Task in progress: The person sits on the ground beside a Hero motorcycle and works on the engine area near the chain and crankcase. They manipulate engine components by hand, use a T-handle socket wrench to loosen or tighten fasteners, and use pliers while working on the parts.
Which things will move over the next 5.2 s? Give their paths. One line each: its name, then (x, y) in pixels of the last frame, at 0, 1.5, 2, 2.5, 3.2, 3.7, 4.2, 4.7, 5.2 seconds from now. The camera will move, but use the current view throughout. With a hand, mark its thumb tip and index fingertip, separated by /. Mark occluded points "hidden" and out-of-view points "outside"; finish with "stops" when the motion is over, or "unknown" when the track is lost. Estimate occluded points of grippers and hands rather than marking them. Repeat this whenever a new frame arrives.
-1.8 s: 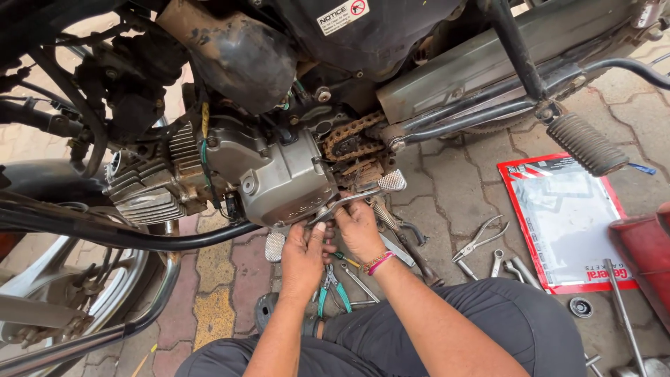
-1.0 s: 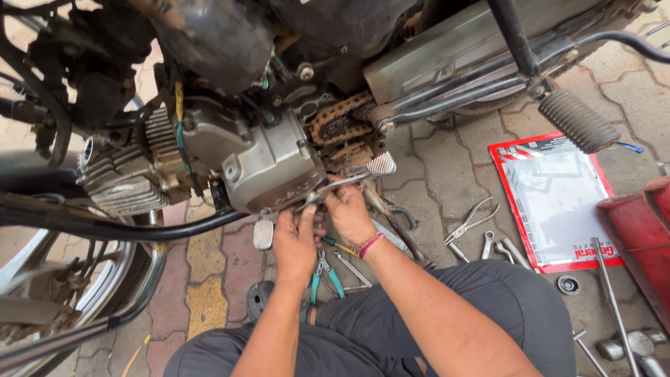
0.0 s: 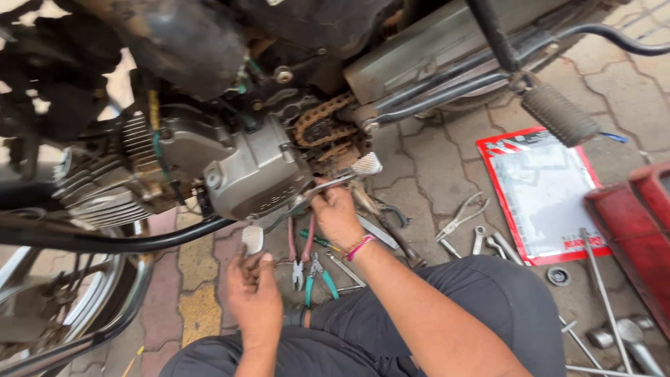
left hand: (269, 259)/(246, 244) (291, 227)/(274, 220) (287, 221)/(283, 216) (283, 224)/(275, 218) (281, 226)/(277, 219) (285, 223)/(279, 217) (290, 221)/(283, 216) (303, 214)/(288, 214) (298, 214)/(282, 213)

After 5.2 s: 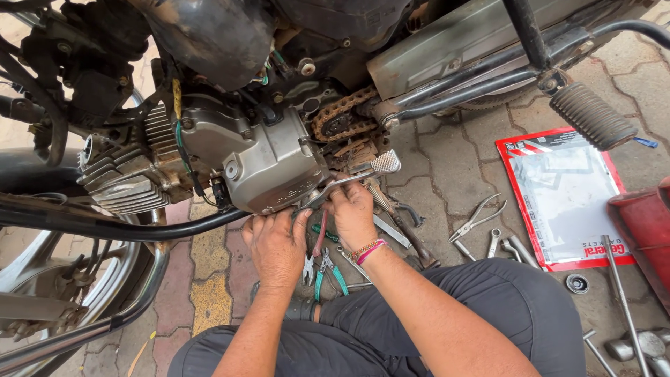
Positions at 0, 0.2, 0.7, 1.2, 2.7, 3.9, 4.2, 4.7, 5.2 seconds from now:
left hand: (308, 213)/(292, 212) (307, 212)/(292, 213) (309, 212)/(297, 215) (305, 218)/(302, 211) (305, 227)/(301, 221) (309, 223)/(297, 222) stops
right hand: (330, 185)/(324, 176) (335, 185)/(327, 181) (329, 189)/(324, 182) (330, 190)/(324, 188) (331, 198)/(326, 189) (327, 197)/(322, 194) stops

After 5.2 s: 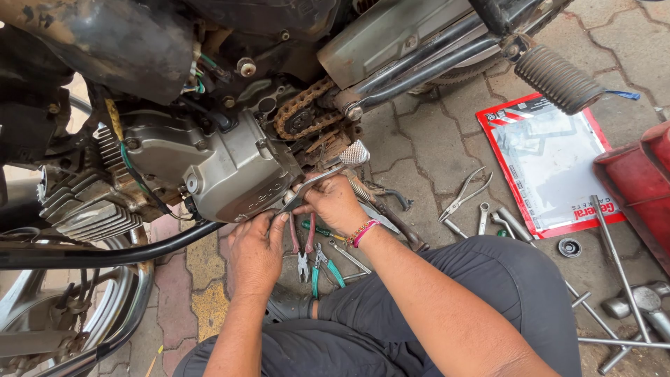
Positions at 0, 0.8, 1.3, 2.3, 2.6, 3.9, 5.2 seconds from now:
left hand: (286, 217)/(275, 217) (289, 212)/(282, 207) (288, 213)/(279, 209) (286, 237)/(258, 219) (268, 294)/(233, 277) (293, 211)/(281, 205) (293, 211)/(281, 206)

